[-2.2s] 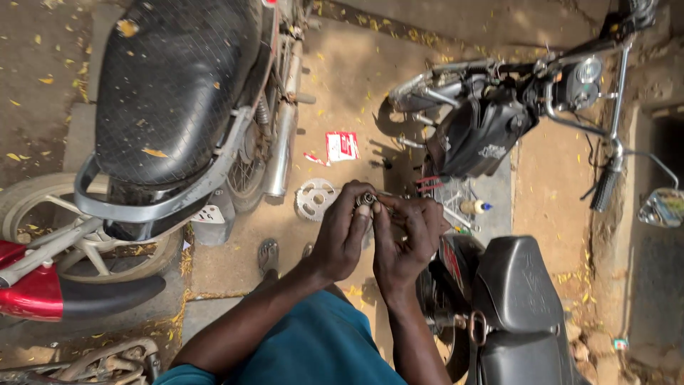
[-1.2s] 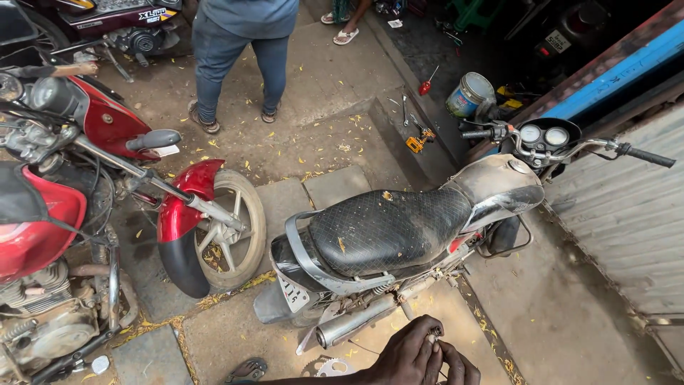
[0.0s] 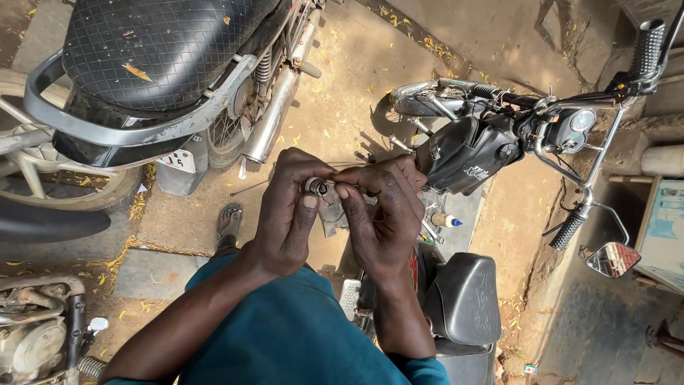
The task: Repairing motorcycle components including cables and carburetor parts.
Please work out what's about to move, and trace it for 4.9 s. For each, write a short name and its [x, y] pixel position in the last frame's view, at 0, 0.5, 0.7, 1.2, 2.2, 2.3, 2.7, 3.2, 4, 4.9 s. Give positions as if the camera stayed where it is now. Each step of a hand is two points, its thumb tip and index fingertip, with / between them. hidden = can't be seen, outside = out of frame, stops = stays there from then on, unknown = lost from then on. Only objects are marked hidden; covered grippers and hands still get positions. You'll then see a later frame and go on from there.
metal spark plug: [316, 187] [312, 167] [317, 167] [319, 151] [319, 142] [320, 140] [321, 141] [350, 140] [338, 138] [335, 143]
thin wire cable: [347, 178] [337, 175] [246, 200] [294, 179] [376, 144] [374, 153] [365, 174] [378, 170] hidden [373, 148]
left hand: [312, 196]/[329, 169] [306, 172]/[316, 153] [312, 176]/[319, 153] [317, 161]/[317, 141] [313, 153]/[315, 139] [316, 152]/[318, 131] [339, 149]/[332, 126] [349, 148]/[362, 128] [340, 144]/[348, 126] [336, 149]/[329, 131]
right hand: [333, 186]/[342, 177] [347, 171]/[353, 171] [333, 167]/[339, 160] [340, 170]/[342, 164] [321, 164]/[335, 157] [327, 160]/[338, 155] [354, 152]/[359, 150] [361, 147]/[366, 142] [352, 150]/[360, 151] [344, 155]/[356, 155]

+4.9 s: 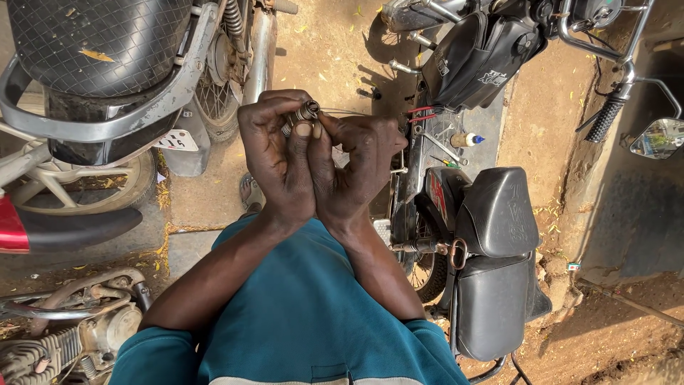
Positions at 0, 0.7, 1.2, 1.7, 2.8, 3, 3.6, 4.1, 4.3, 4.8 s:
metal spark plug: [302, 114] [305, 114] [310, 114] [311, 116] [310, 120] [308, 121] [314, 124] [292, 112] [270, 121] [334, 127]
thin wire cable: [344, 112] [344, 106] [344, 102] [351, 105] [352, 107] [350, 108] [359, 104] [365, 101] [358, 118] [347, 149]
left hand: [305, 121]/[293, 103] [291, 126]/[295, 107] [297, 128]/[299, 114] [299, 134]/[298, 115] [297, 134]/[299, 117] [295, 135]/[297, 117] [303, 137]/[307, 120] [277, 128]/[281, 114] [264, 132]/[269, 127] [345, 128]/[341, 113]
right hand: [314, 127]/[326, 124] [319, 119]/[326, 115] [313, 126]/[327, 123] [314, 133]/[329, 131] [314, 138]/[331, 135] [310, 144]/[327, 136] [320, 127]/[331, 127] [279, 135]/[295, 122] [322, 105]/[332, 93] [358, 126]/[356, 122]

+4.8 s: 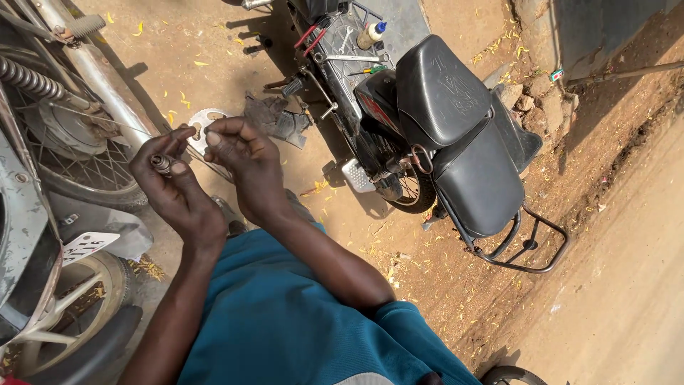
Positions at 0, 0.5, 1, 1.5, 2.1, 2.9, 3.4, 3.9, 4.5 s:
metal spark plug: [161, 165] [185, 120] [206, 146] [212, 152] [255, 80] [268, 141] [265, 144] stops
thin wire cable: [214, 169] [229, 150] [249, 138] [246, 136] [279, 46] [301, 156] [300, 157] [297, 147] [293, 119]
squeeze bottle with blue nozzle: [370, 35] [370, 35] [370, 35] [368, 0] [342, 9] [329, 106] [284, 116] [263, 113] [314, 139]
left hand: [171, 163]/[170, 142] [198, 115]/[186, 103] [209, 144]/[199, 150] [221, 155]/[214, 155] [258, 84]/[253, 66] [276, 150]/[270, 126] [273, 151]/[268, 126] [270, 147]/[263, 124] [267, 150]/[262, 126]
right hand: [214, 140]/[212, 136] [206, 115]/[205, 113] [357, 37]/[382, 29] [359, 8]/[382, 5] [333, 47]/outside [351, 107]/[311, 92] [338, 98]/[301, 91] [339, 81]/[295, 94] [333, 129]/[352, 71]

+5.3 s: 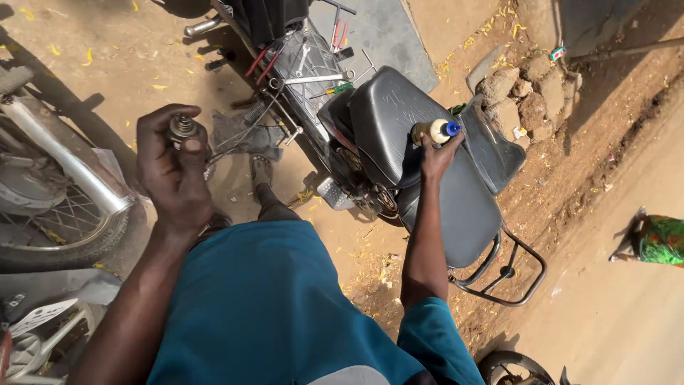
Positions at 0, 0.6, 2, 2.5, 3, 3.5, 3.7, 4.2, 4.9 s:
metal spark plug: [184, 128] [208, 139] [210, 152] [210, 152] [225, 147] [224, 144] [214, 150] [214, 144] [228, 144]
thin wire cable: [246, 130] [248, 153] [356, 121] [356, 121] [350, 128] [347, 113] [344, 115] [322, 122] [359, 94]
squeeze bottle with blue nozzle: [435, 132] [383, 227] [383, 227] [383, 227] [383, 227] [383, 227] [383, 227] [383, 227] hidden
left hand: [194, 135]/[191, 121] [214, 148]/[216, 121] [219, 159]/[216, 136] [217, 160]/[213, 136] [233, 158]/[228, 130] [224, 159]/[225, 131] [219, 160]/[219, 134] [220, 154]/[215, 131] [233, 154]/[233, 129]
right hand: [422, 134]/[458, 125] [391, 157]/[399, 146] [232, 160]/[227, 144] [237, 173]/[209, 152] [243, 166]/[218, 144] [242, 144]/[233, 131] [239, 166]/[221, 149] [235, 145]/[229, 132] [264, 147]/[230, 132]

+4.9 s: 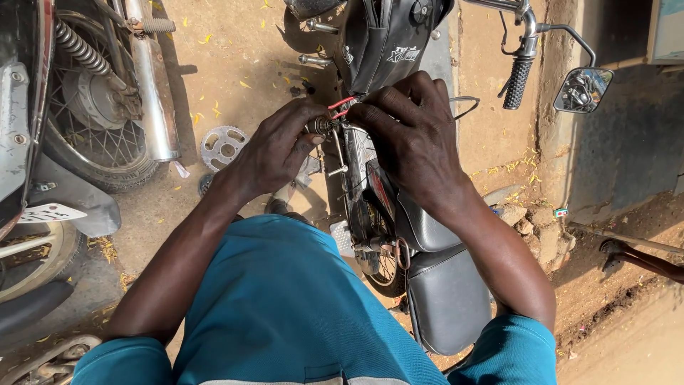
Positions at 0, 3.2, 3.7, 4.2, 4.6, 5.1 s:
metal spark plug: [318, 126] hidden hidden [418, 239] [420, 266] [422, 285]
thin wire cable: [468, 104] [450, 313] [424, 285] [438, 310] [454, 336] [482, 384]
right hand: [365, 131]/[349, 109] [413, 248]/[444, 245] [400, 230]/[405, 222] [420, 266]/[431, 258] [442, 317]/[452, 312] [442, 330]/[452, 330]

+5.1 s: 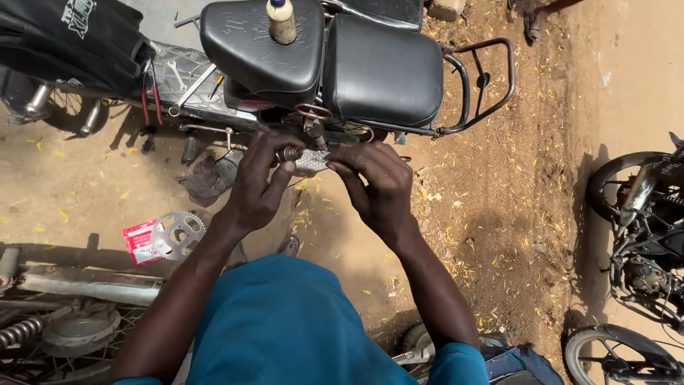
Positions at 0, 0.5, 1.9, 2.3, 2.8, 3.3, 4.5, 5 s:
metal spark plug: [289, 154] [286, 165] [291, 160] [281, 151] [290, 154] [292, 157] [302, 159] [300, 153]
thin wire cable: [406, 160] [319, 197] [336, 198] [319, 172] [318, 196] [321, 204] [321, 195] [312, 213]
left hand: [286, 162]/[295, 144] [287, 173]/[296, 155] [297, 169]/[299, 154] [280, 156]/[294, 148] [289, 158]/[300, 149] [290, 162]/[302, 152] [305, 171]/[306, 154] [298, 161]/[295, 138]
right hand: [327, 168]/[331, 159] [316, 165]/[317, 155] [311, 156]/[314, 152] [326, 146]/[327, 139] [311, 161]/[313, 152] [317, 166]/[312, 154] [318, 166]/[319, 159] [315, 154]/[319, 153]

